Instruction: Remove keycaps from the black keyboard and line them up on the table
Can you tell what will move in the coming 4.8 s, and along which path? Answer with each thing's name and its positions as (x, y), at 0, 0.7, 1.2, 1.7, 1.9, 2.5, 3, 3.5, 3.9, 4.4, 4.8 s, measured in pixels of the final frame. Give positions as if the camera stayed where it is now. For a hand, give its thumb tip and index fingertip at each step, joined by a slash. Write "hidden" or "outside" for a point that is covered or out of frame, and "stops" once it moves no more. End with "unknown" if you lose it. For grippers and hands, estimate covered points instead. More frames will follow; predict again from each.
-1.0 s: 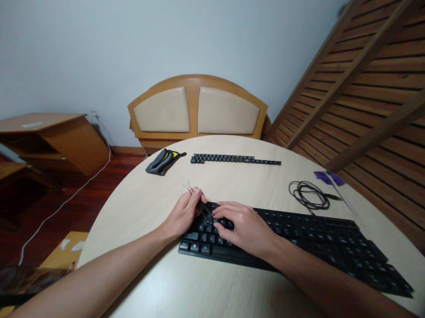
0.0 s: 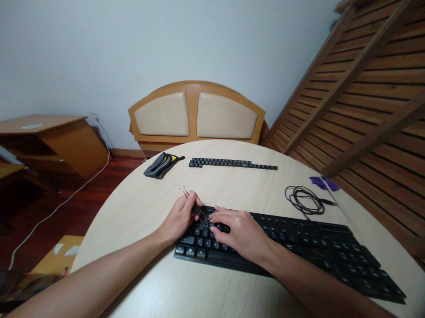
black keycap: (209, 223) (213, 219) (214, 208) (213, 176) (209, 174) (206, 166) (205, 165) (204, 165) (203, 166) hidden hidden
left hand: (197, 191)/(201, 206) (196, 188)/(198, 202) (198, 191)/(200, 203) (199, 191)/(202, 204) (199, 191)/(201, 204) (199, 191)/(201, 203) (199, 191)/(202, 203) (199, 192)/(202, 205) (200, 193)/(202, 205) (205, 200)/(202, 205) (206, 201)/(200, 205)
right hand: (213, 227)/(207, 226) (216, 221)/(211, 217) (216, 211)/(213, 208) (215, 178)/(214, 177) (210, 174)/(210, 175) (207, 168)/(207, 166) (204, 167)/(205, 165) (204, 167)/(205, 162) (214, 188)/(211, 175) (217, 237)/(211, 218) (220, 236)/(214, 222)

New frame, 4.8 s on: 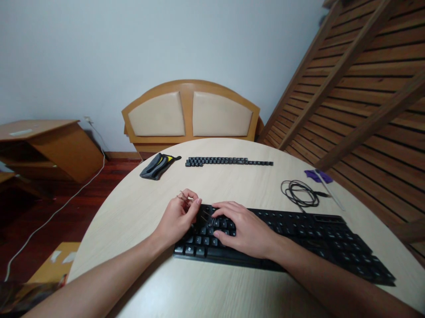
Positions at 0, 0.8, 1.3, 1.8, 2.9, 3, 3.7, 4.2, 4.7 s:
black keycap: hidden hidden hidden (212, 224) (212, 224) (212, 224) (216, 215) (215, 176) (206, 166)
left hand: (203, 200)/(198, 204) (203, 202)/(202, 207) (203, 201)/(202, 204) (205, 205)/(205, 213) (207, 209)/(197, 226) (207, 208)/(197, 225) (204, 200)/(193, 220) (207, 200)/(196, 222) (207, 200)/(197, 222)
right hand: (218, 233)/(213, 220) (220, 226)/(215, 222) (220, 226)/(216, 223) (221, 227)/(216, 223) (218, 226)/(215, 223) (219, 226)/(215, 223) (222, 216)/(218, 214) (216, 178)/(215, 177) (207, 166)/(208, 165)

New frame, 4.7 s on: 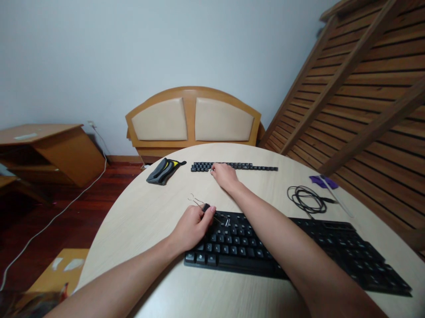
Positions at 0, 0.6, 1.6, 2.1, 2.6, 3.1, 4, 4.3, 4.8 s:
wire keycap puller: (206, 208) (206, 209) (206, 209) (209, 210) (209, 214) (208, 216) (208, 216) stops
left hand: (216, 206)/(207, 228) (216, 207)/(207, 228) (217, 209)/(209, 229) (219, 209)/(211, 229) (219, 213)/(211, 231) (215, 214)/(208, 233) (215, 216)/(208, 233) (216, 216)/(211, 232) (219, 218)/(215, 232)
right hand: (213, 171)/(213, 170) (212, 171)/(211, 168) (215, 182)/(214, 171) (241, 233)/(234, 220) (238, 244)/(231, 228) (229, 243)/(223, 227) (233, 236)/(231, 232) stops

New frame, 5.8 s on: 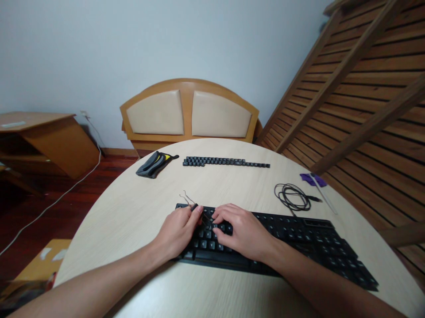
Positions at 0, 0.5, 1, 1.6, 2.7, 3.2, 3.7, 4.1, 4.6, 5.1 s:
black keycap: (213, 225) (213, 225) (212, 222) (218, 208) (207, 164) (208, 164) (207, 164) (208, 164) (206, 165) hidden
right hand: (217, 229)/(216, 227) (217, 230)/(215, 227) (218, 228)/(217, 224) (221, 210)/(218, 210) (208, 166)/(208, 164) (208, 166)/(207, 163) (207, 165)/(207, 163) (207, 166)/(207, 162) (216, 186)/(214, 177) (223, 260)/(214, 217)

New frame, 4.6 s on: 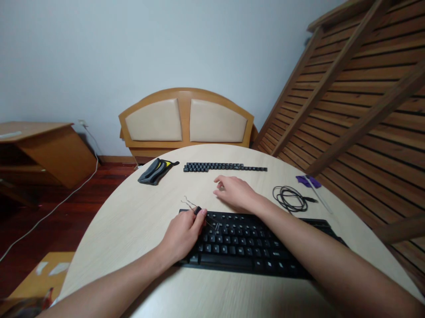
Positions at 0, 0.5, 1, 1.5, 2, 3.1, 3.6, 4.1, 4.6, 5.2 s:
wire keycap puller: (197, 210) (198, 211) (199, 216) (199, 217) (201, 220) (201, 219) (206, 220) (201, 213) (197, 208) (196, 208)
black keycap: hidden hidden hidden hidden hidden hidden hidden (218, 232) (219, 228) (221, 223)
left hand: (205, 209)/(200, 230) (207, 209)/(201, 229) (208, 214)/(202, 232) (208, 216)/(202, 233) (209, 220)/(202, 238) (209, 216)/(205, 236) (213, 221)/(210, 234) (208, 210)/(205, 231) (206, 207)/(205, 228) (204, 204)/(206, 225)
right hand: (216, 191)/(215, 182) (227, 263)/(216, 221) (222, 259)/(214, 222) (222, 259)/(216, 227) (222, 259)/(217, 229) (222, 258)/(218, 229) (223, 236)/(220, 231) (223, 235)/(219, 232) (224, 231)/(221, 229) (227, 224)/(220, 220)

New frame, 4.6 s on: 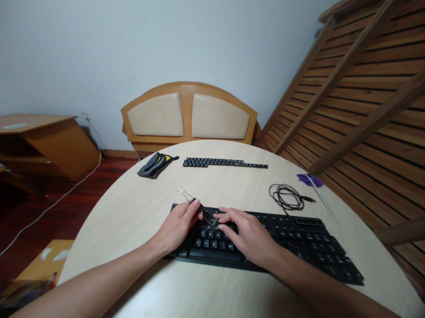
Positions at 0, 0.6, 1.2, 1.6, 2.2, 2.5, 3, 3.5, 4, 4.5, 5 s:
black keycap: (214, 223) (217, 217) (215, 178) (213, 168) (211, 169) (210, 168) (211, 167) (211, 166) (211, 166) (209, 166) hidden
right hand: (220, 226)/(217, 224) (223, 219)/(217, 215) (217, 177)/(213, 177) (216, 168)/(213, 167) (212, 168)/(210, 168) (213, 167)/(211, 165) (213, 171)/(209, 172) (212, 170)/(208, 171) (212, 170)/(208, 171) (218, 193)/(214, 187) (222, 261)/(215, 209)

